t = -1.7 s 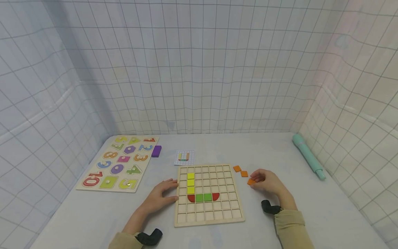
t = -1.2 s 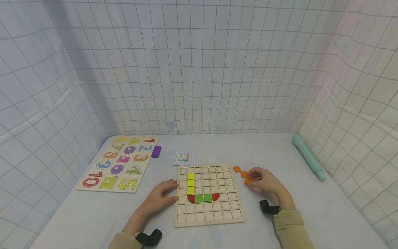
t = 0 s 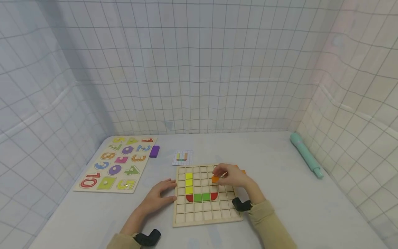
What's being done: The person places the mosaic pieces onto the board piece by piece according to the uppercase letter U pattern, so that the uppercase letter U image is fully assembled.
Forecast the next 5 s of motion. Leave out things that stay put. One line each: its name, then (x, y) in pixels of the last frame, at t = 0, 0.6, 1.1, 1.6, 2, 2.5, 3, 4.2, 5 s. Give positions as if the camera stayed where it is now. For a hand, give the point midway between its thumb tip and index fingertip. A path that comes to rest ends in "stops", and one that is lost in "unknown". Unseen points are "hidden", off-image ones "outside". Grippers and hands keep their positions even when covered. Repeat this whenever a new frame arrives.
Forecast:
orange square mosaic tile: (215, 180) (213, 186) stops
right hand: (208, 178) (206, 186) (206, 186) (206, 186) (209, 182) (224, 169) (233, 166) (235, 170) (237, 172)

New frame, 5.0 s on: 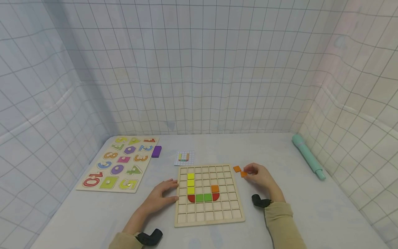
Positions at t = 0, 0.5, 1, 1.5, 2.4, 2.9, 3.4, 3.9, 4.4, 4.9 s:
orange square mosaic tile: (244, 174) (244, 174) (240, 172) (225, 172) (214, 182) stops
right hand: (238, 173) (238, 174) (233, 171) (218, 172) (207, 181) (206, 181) (205, 182) (216, 169) (227, 163) (230, 164)

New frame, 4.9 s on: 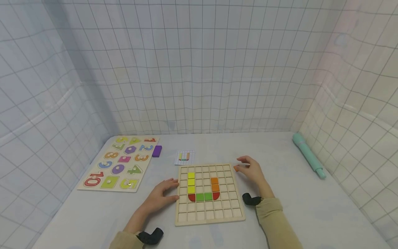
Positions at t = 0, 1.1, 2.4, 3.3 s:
orange square mosaic tile: hidden (237, 168) (233, 161) (212, 172)
right hand: (230, 163) (230, 166) (228, 161) (206, 171)

